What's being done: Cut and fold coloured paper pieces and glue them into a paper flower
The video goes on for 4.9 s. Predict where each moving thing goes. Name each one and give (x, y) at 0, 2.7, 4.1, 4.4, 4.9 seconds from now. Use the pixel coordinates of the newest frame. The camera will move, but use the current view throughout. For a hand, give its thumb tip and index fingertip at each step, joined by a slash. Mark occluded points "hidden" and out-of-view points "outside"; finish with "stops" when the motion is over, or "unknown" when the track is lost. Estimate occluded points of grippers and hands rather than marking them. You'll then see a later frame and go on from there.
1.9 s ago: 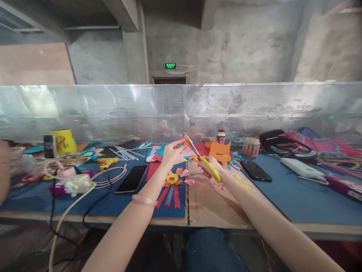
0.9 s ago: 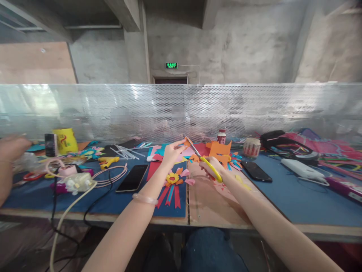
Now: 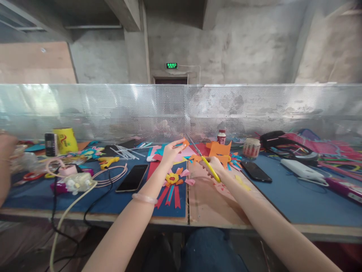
yellow-handled scissors: (204, 159) hidden (238, 162) (229, 166) (215, 173)
small orange paper piece: (186, 143) (174, 147) (201, 149) (203, 146) (201, 138)
left hand: (185, 146)/(184, 140) (174, 150)/(177, 147) (199, 153)/(199, 149) (200, 150)/(202, 144) (198, 142)/(199, 136)

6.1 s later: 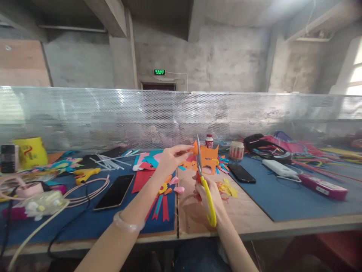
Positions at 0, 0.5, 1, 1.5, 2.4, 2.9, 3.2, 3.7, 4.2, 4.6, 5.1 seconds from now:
small orange paper piece: (196, 148) (196, 148) (196, 148) (196, 149) (188, 150) (186, 144) stops
left hand: (191, 154)/(194, 148) (191, 154)/(194, 147) (193, 153)/(195, 147) (192, 152)/(194, 148) (187, 151)/(185, 149) (186, 145)/(184, 142) (183, 143)/(180, 141) (185, 144)/(183, 142) stops
right hand: (196, 185)/(194, 179) (197, 184)/(196, 186) (198, 182)/(202, 190) (199, 179)/(201, 190) (191, 181)/(194, 179) (193, 181)/(196, 187) (193, 183)/(195, 190) stops

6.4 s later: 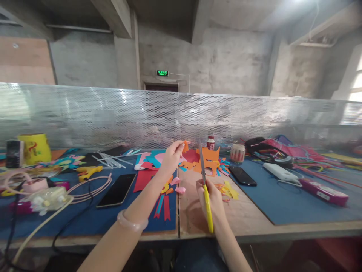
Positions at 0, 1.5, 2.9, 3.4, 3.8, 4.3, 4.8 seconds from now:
yellow-handled scissors: (205, 185) (204, 184) (202, 182) (202, 182) (203, 182) (207, 182) (210, 180)
small orange paper piece: (186, 146) (194, 148) (193, 148) (193, 148) (194, 148) (191, 147) (188, 150)
left hand: (185, 145)/(190, 143) (192, 147)/(192, 148) (191, 148)/(192, 148) (192, 147)/(192, 147) (192, 147)/(193, 147) (190, 147)/(190, 143) (185, 148)/(184, 147)
right hand: (199, 186)/(197, 187) (197, 187)/(195, 188) (197, 182)/(200, 191) (197, 183)/(198, 190) (197, 183)/(198, 192) (200, 181)/(199, 187) (198, 183)/(203, 175)

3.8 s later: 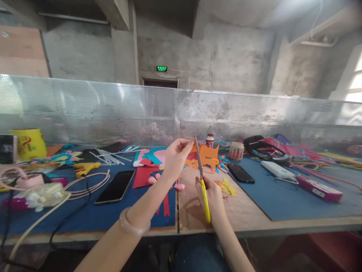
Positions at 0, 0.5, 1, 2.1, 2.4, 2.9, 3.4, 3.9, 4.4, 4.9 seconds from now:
yellow-handled scissors: (203, 179) (207, 179) (211, 177) (200, 182) (201, 183) (201, 182) (202, 182) (201, 181) (201, 181) (207, 178)
small orange paper piece: (195, 145) (191, 143) (188, 147) stops
left hand: (193, 144)/(194, 144) (190, 144)/(190, 140) (186, 145)/(184, 144) (188, 143)/(186, 137) stops
right hand: (197, 180)/(198, 188) (200, 178)/(199, 184) (197, 180)/(203, 172) (194, 183)/(194, 186) (195, 183)/(194, 186) (195, 183)/(195, 186) (194, 183)/(196, 186) (194, 182)/(196, 188) (195, 182)/(196, 188) (198, 179)/(198, 186)

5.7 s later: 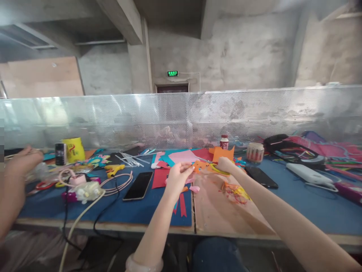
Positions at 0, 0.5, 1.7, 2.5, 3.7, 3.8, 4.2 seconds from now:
small orange paper piece: (195, 168) (203, 175) (224, 192) (217, 189) stops
left hand: (195, 167)/(192, 164) (202, 173)/(201, 172) (224, 191)/(228, 195) (218, 189)/(218, 187) (218, 190)/(219, 189) stops
right hand: (214, 156)/(215, 155) (215, 164)/(215, 167) (228, 189)/(226, 183) (227, 188)/(221, 186) (224, 193)/(223, 193) stops

